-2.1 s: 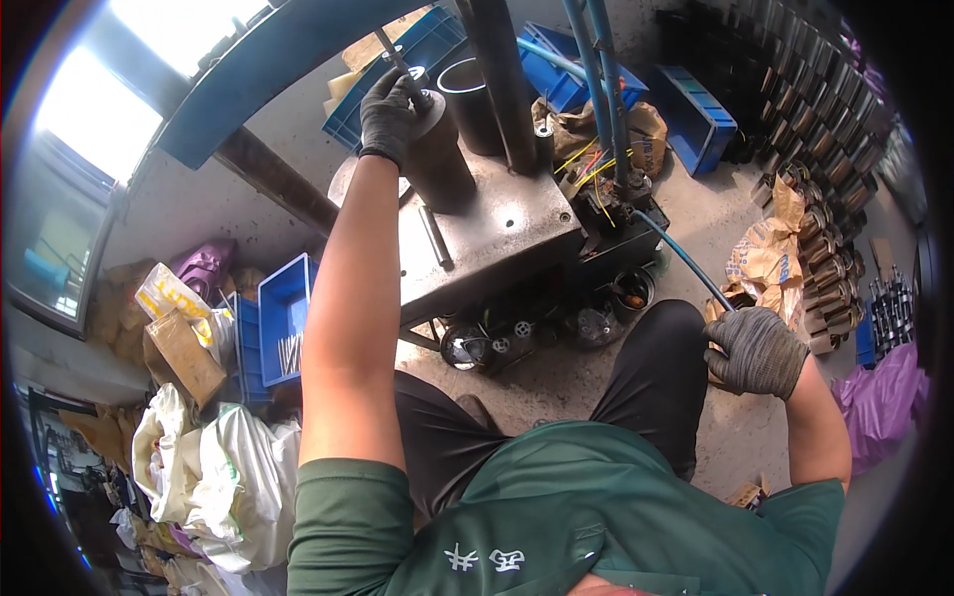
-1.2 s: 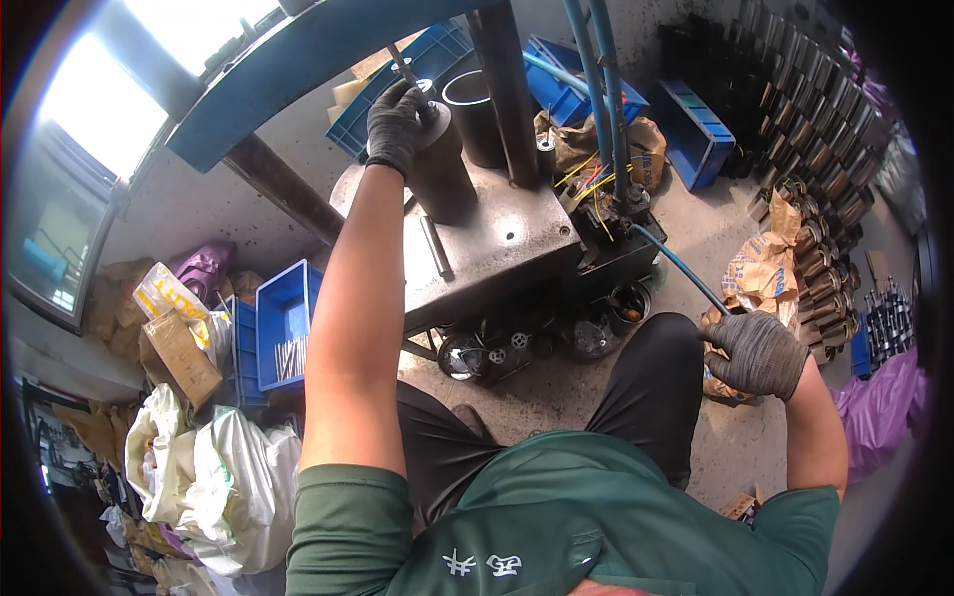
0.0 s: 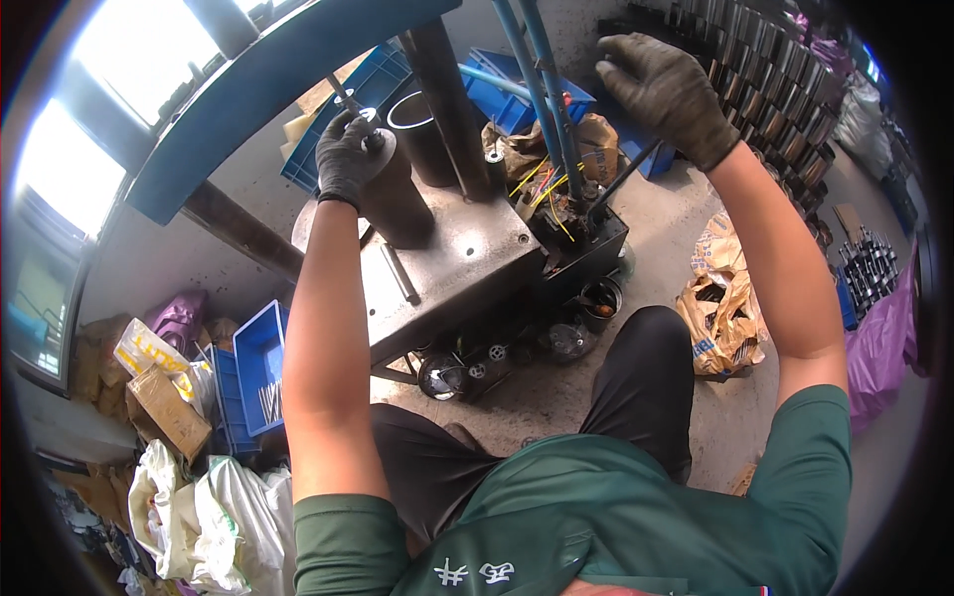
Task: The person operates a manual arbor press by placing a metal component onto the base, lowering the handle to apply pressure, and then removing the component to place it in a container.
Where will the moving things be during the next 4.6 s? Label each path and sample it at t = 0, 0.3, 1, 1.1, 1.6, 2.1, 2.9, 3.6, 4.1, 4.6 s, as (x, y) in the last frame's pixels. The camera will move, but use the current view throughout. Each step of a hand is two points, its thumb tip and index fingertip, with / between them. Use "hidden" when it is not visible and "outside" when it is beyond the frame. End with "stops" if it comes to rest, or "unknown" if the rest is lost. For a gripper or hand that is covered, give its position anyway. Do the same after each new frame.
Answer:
metal rotor with shaft: (361, 122) (338, 133) (692, 340) (733, 374) (801, 501) hidden hidden hidden hidden hidden
left hand: (366, 118)/(363, 110) (355, 136)/(345, 120) (674, 371)/(682, 312) (670, 364)/(673, 312) (550, 342)/(545, 319) (450, 337)/(520, 329) (510, 346)/(495, 329) (498, 343)/(523, 349) (511, 395)/(509, 370) (472, 365)/(504, 353)
right hand: (601, 69)/(604, 51) (549, 63)/(585, 62) (713, 342)/(692, 340) (745, 369)/(733, 368) (796, 506)/(801, 505) (744, 352)/(745, 334) (502, 344)/(496, 358) (527, 316)/(511, 335) (505, 340)/(509, 349) (495, 344)/(496, 351)

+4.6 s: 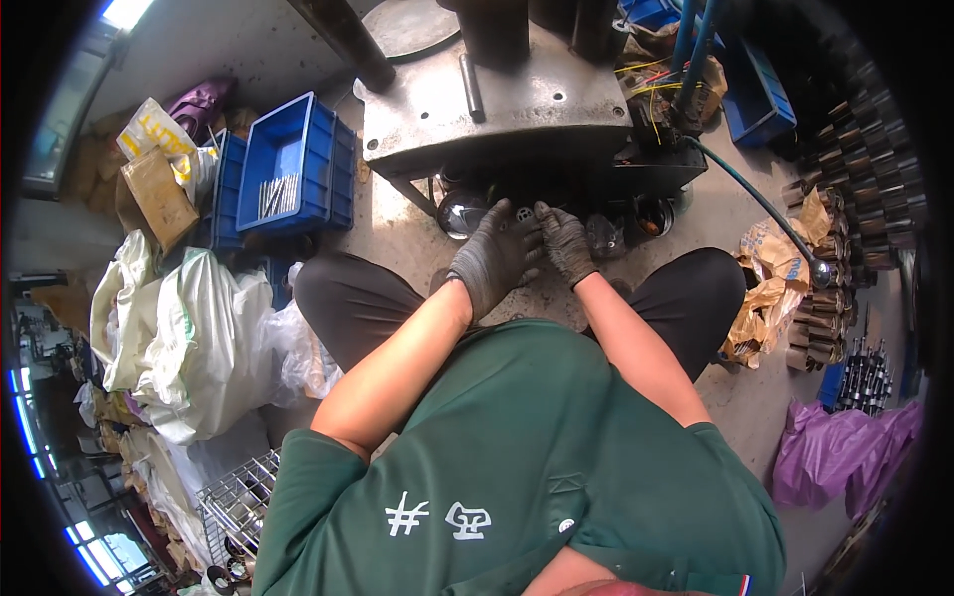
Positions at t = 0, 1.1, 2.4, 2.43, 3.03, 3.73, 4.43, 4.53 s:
dirty brown-grey work glove: hidden hidden hidden hidden (576, 236) (457, 241) (468, 202) (475, 205)
left hand: (521, 208)/(553, 213) (545, 267)/(568, 244) (536, 207)/(533, 199) (534, 202)/(533, 197) (478, 161)/(477, 144) (388, 181)/(402, 134) (421, 243)/(405, 201) (428, 265)/(416, 218)
right hand: (544, 202)/(539, 210) (553, 208)/(555, 214) (544, 195)/(526, 199) (542, 193)/(524, 194) (520, 211)/(477, 193) (521, 154)/(421, 196) (400, 212)/(368, 222) (406, 214)/(375, 213)

